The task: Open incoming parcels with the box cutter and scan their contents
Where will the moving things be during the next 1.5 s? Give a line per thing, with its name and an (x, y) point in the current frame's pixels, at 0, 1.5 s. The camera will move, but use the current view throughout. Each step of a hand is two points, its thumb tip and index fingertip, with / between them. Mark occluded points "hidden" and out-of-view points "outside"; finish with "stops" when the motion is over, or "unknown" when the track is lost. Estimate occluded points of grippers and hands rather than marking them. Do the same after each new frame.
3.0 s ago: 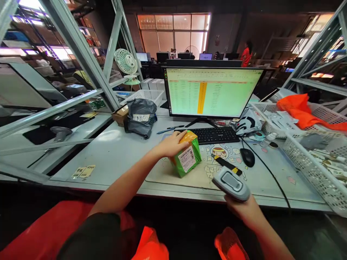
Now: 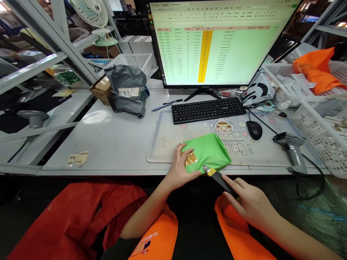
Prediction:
black and yellow box cutter: (220, 181) (265, 152)
right hand: (227, 192)/(222, 175) (264, 154)/(268, 147)

